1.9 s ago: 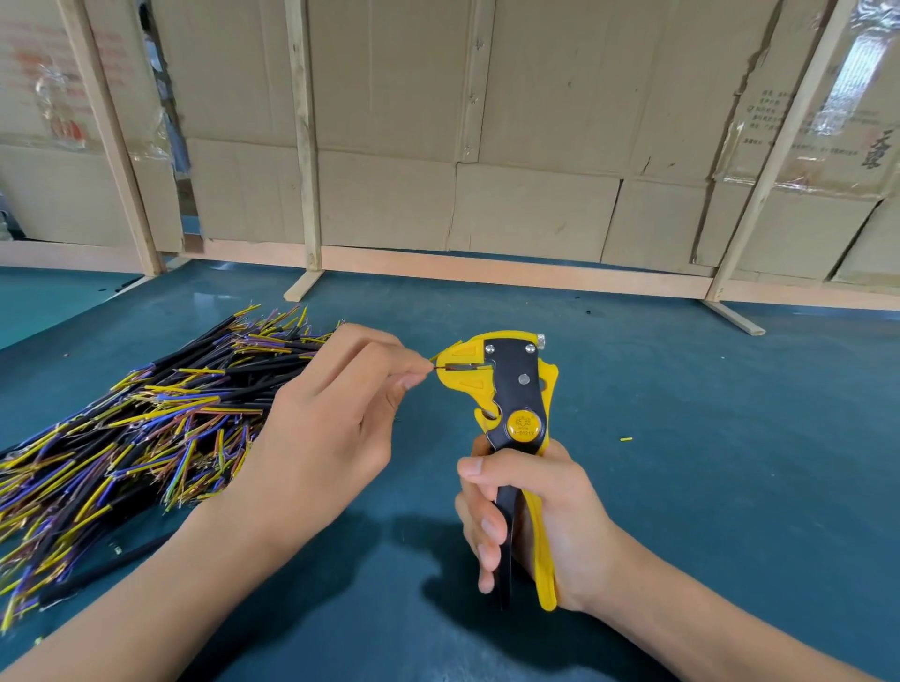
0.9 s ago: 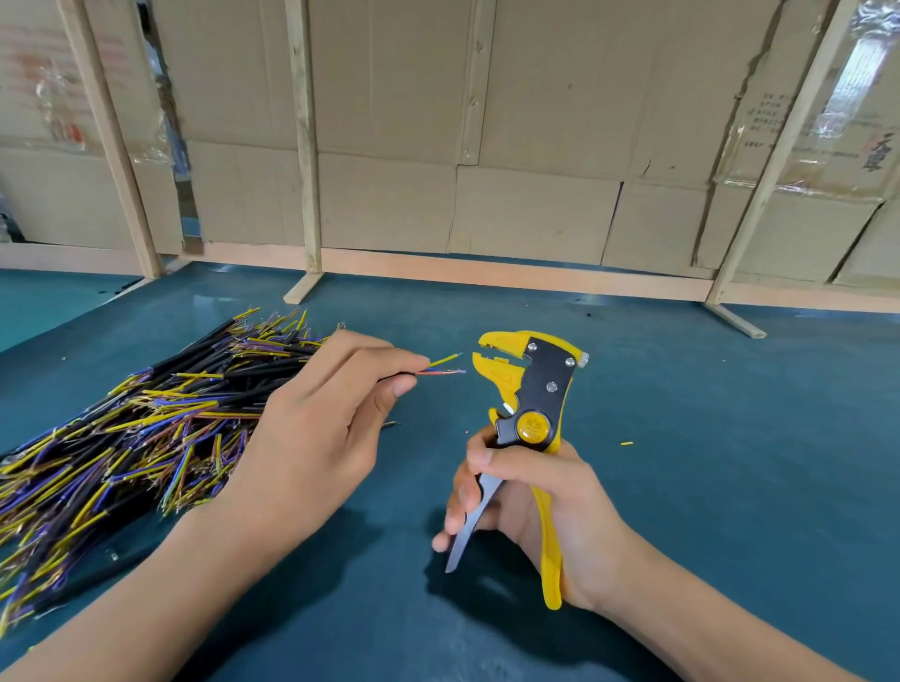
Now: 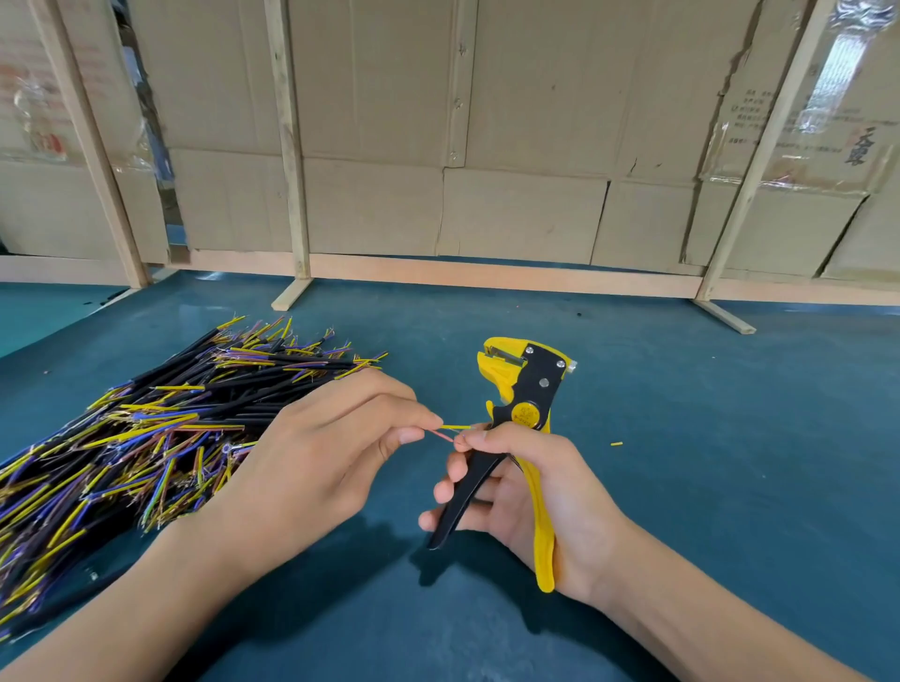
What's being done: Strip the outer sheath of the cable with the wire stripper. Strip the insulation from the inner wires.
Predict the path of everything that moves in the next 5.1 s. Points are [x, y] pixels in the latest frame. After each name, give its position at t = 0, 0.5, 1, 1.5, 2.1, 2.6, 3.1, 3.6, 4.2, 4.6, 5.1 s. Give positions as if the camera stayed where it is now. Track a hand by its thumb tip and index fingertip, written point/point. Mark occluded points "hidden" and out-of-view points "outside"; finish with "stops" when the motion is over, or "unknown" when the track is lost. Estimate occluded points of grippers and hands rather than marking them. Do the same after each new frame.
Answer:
yellow and black wire stripper: [525, 416] [517, 410] [512, 417] [545, 415] [572, 409] [579, 405] [571, 405] [576, 379] [545, 388] [551, 390] [554, 393]
short black three-wire cable: [439, 429] [437, 429] [429, 427] [397, 370] hidden hidden hidden hidden hidden hidden hidden
short black three-wire cable: hidden hidden hidden hidden hidden hidden hidden [448, 343] [439, 348] [456, 348] [459, 365]
left hand: [409, 421]/[429, 414] [405, 431]/[428, 425] [361, 444]/[417, 436] [359, 408]/[382, 387] [517, 379]/[521, 365] [304, 382]/[287, 361] [318, 321]/[296, 321] [458, 348]/[462, 338] [452, 358]/[450, 342] [464, 369]/[471, 340] [463, 381]/[478, 367]
right hand: [454, 448]/[444, 458] [450, 446]/[451, 465] [451, 463]/[451, 471] [463, 434]/[473, 445] [507, 420]/[501, 422] [517, 406]/[505, 389] [513, 398]/[492, 389] [519, 386]/[505, 391] [478, 427]/[476, 413] [480, 429]/[481, 412] [481, 423]/[487, 413]

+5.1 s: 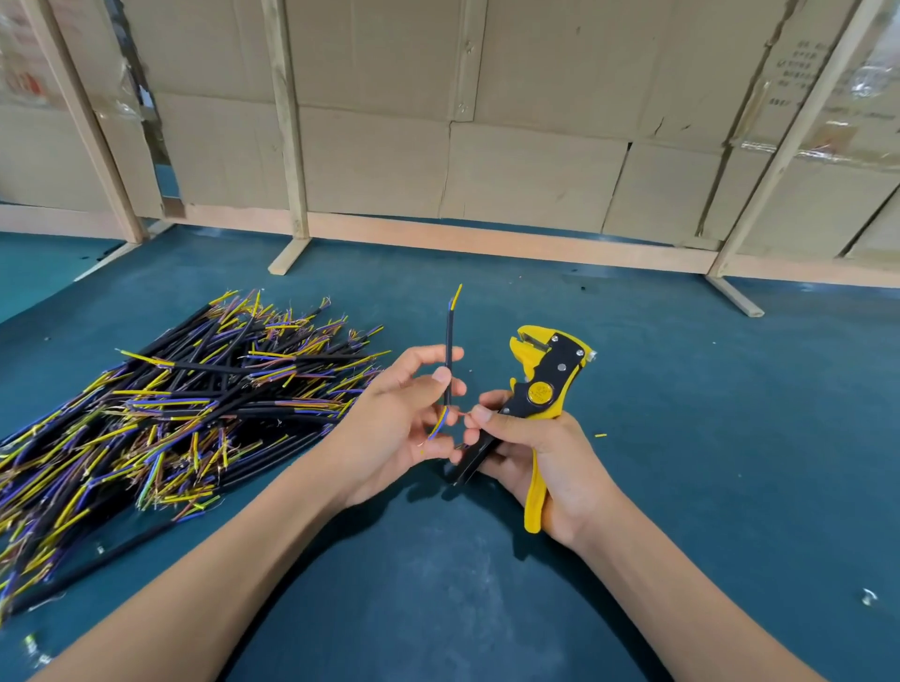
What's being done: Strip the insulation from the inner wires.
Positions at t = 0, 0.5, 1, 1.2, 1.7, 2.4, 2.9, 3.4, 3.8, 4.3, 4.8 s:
yellow and black wire stripper: [540, 394] [554, 389] [524, 409] [520, 412] [514, 415] [516, 412] [514, 388] [512, 379] [509, 390] stops
short black three-wire cable: [449, 359] [429, 351] [386, 314] [389, 311] [387, 302] [379, 302] [372, 301] [359, 295] [351, 290] [374, 298] [373, 295]
left hand: [452, 375]/[468, 360] [462, 401]/[474, 385] [430, 362]/[450, 339] [432, 362]/[452, 338] [433, 358]/[448, 333] [427, 355]/[444, 351] [422, 349]/[435, 344] [413, 345]/[428, 330] [407, 337]/[420, 323] [431, 348]/[449, 328] [432, 348]/[445, 325]
right hand: [466, 420]/[473, 408] [497, 401]/[493, 406] [474, 450]/[461, 454] [470, 454]/[461, 456] [467, 461]/[453, 459] [466, 452]/[452, 453] [485, 430]/[462, 400] [488, 390]/[449, 379] [472, 434]/[438, 432] [473, 435]/[442, 426] [474, 443]/[463, 441]

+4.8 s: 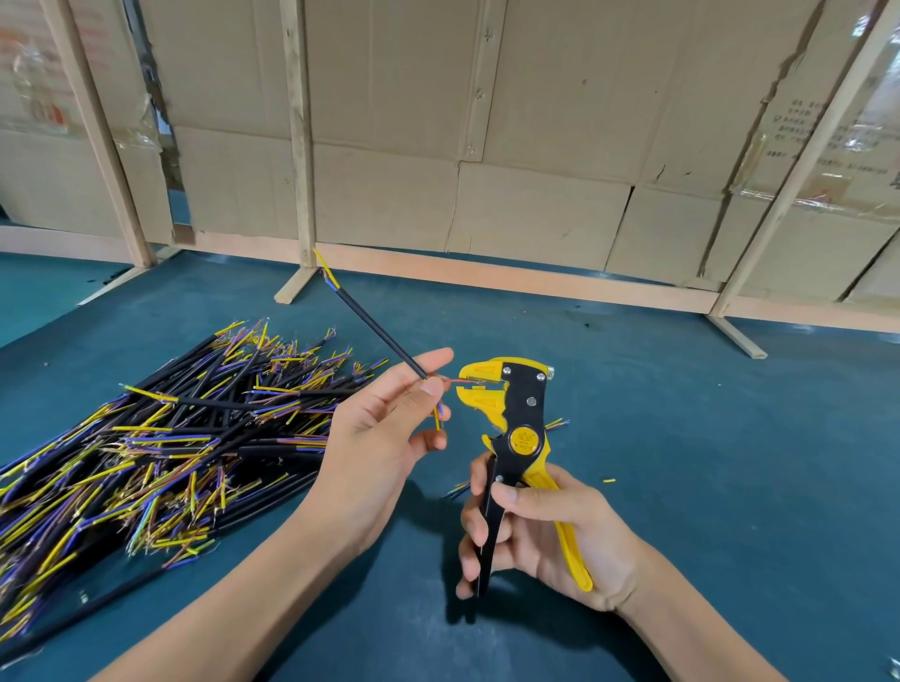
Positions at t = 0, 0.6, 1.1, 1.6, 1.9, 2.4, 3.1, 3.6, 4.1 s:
yellow and black wire stripper: [523, 442] [524, 443] [531, 446] [531, 447] [536, 444] [547, 438] [545, 440] [579, 412] [568, 420]
short black three-wire cable: [384, 335] [387, 337] [391, 340] [391, 339] [397, 339] [400, 347] [395, 350] [306, 317] [387, 343]
left hand: [442, 390]/[455, 366] [444, 392]/[460, 367] [448, 397]/[465, 369] [448, 395]/[462, 367] [448, 396]/[465, 367] [455, 397]/[470, 373] [458, 394]/[468, 384] [365, 349]/[378, 341] [436, 395]/[452, 376]
right hand: [483, 491]/[471, 489] [483, 496]/[473, 496] [481, 494]/[490, 506] [481, 499]/[495, 511] [486, 495]/[505, 516] [494, 498]/[526, 517] [493, 498]/[522, 521] [525, 451]/[546, 478] [512, 462]/[524, 487]

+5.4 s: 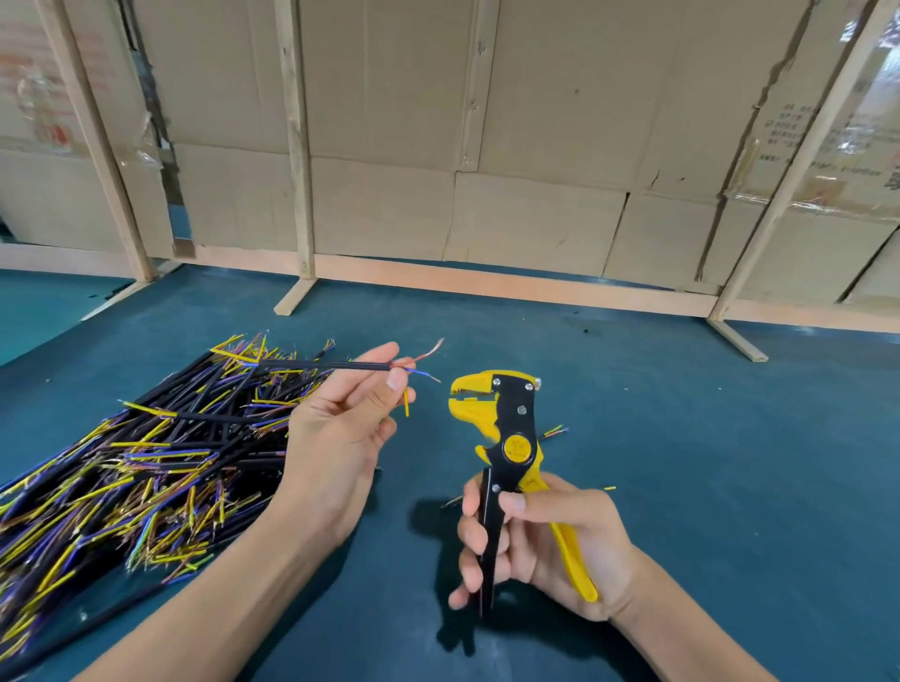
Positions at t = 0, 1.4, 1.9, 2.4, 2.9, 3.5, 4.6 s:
short black three-wire cable: [329, 364] [349, 406] [352, 412] [351, 412] [354, 396] [361, 411] [362, 419]
left hand: [399, 379]/[402, 353] [427, 395]/[424, 382] [430, 400]/[427, 386] [428, 398]/[425, 385] [432, 396]/[429, 378] [434, 400]/[435, 386] [436, 408]/[434, 393]
right hand: [483, 503]/[458, 509] [479, 515]/[450, 511] [472, 519]/[448, 507] stops

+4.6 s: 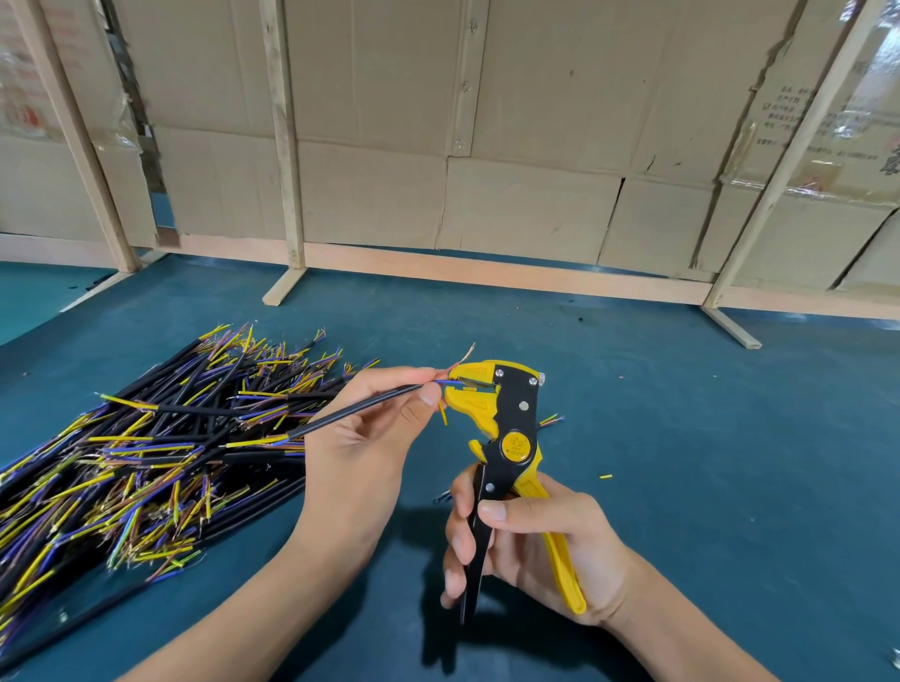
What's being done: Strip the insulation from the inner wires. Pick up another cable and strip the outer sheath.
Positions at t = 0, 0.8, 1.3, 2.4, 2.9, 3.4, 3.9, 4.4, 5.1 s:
yellow and black wire stripper: [516, 447] [529, 435] [553, 432] [698, 407] [699, 407] [703, 410] [694, 417] [693, 418] [688, 414]
short black three-wire cable: hidden [498, 465] [498, 465] [498, 465] [524, 461] [555, 446] [541, 448] stops
short black three-wire cable: [353, 409] [360, 410] [294, 406] [501, 422] [505, 448] [538, 439] [535, 451] stops
short black three-wire cable: hidden hidden hidden hidden hidden hidden hidden [365, 439] [419, 379]
left hand: [430, 397]/[428, 381] [436, 400]/[438, 386] [375, 383]/[372, 371] [495, 431]/[462, 451] [483, 454]/[473, 450] [547, 464]/[522, 471] [334, 444]/[300, 417] [341, 415]/[339, 396] [395, 413]/[448, 368]
right hand: [469, 513]/[458, 514] [476, 499]/[502, 519] [493, 465]/[513, 502] [642, 398]/[632, 408] [643, 402]/[631, 408] [643, 402]/[630, 411] [632, 411]/[622, 418] [634, 410]/[625, 416] [628, 410]/[617, 416]

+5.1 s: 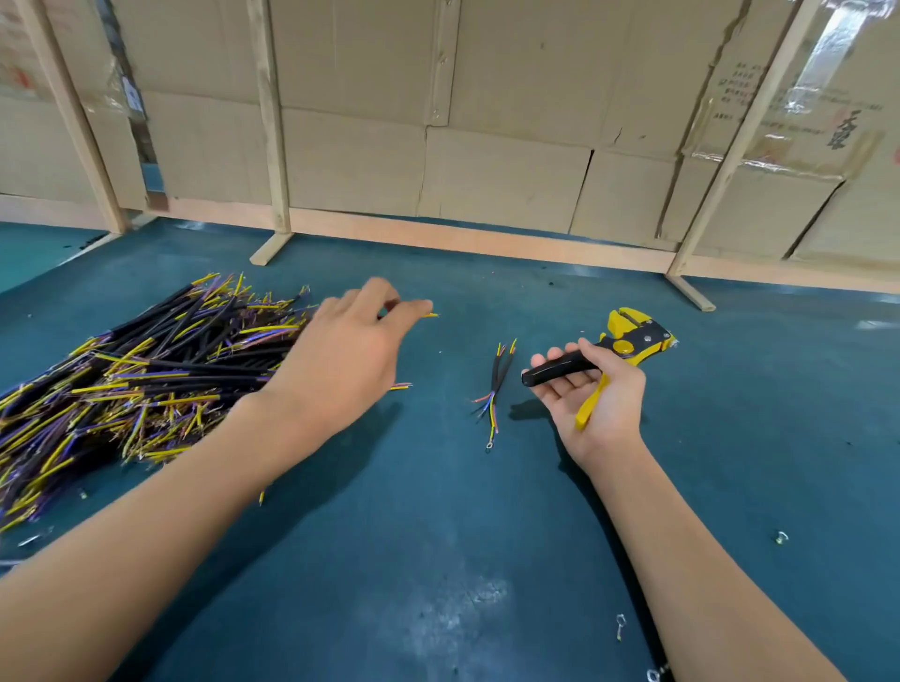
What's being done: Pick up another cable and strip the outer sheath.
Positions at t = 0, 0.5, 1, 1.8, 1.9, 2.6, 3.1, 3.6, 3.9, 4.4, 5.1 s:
yellow and black wire stripper: [623, 347] [537, 327] [522, 328] [570, 323] [585, 324] [535, 321] [457, 355] [453, 360] stops
short black three-wire cable: [388, 314] [391, 368] [420, 372] [428, 372] [446, 364] [398, 286] [291, 260] [276, 267] [269, 281] [276, 298] [296, 325]
left hand: [367, 343]/[414, 305] [407, 367]/[411, 351] [428, 374]/[429, 365] [406, 382]/[449, 363] [409, 391]/[454, 374] [409, 342]/[428, 310] [360, 299]/[348, 289] [354, 288]/[342, 282] [345, 292]/[337, 286] [356, 295]/[337, 294] [373, 308]/[363, 307]
right hand: [574, 346]/[565, 352] [474, 357]/[477, 356] [455, 371]/[461, 361] [496, 346]/[508, 334] [511, 344]/[523, 332] [475, 352]/[473, 348] [409, 407]/[393, 400] [405, 411]/[389, 405] stops

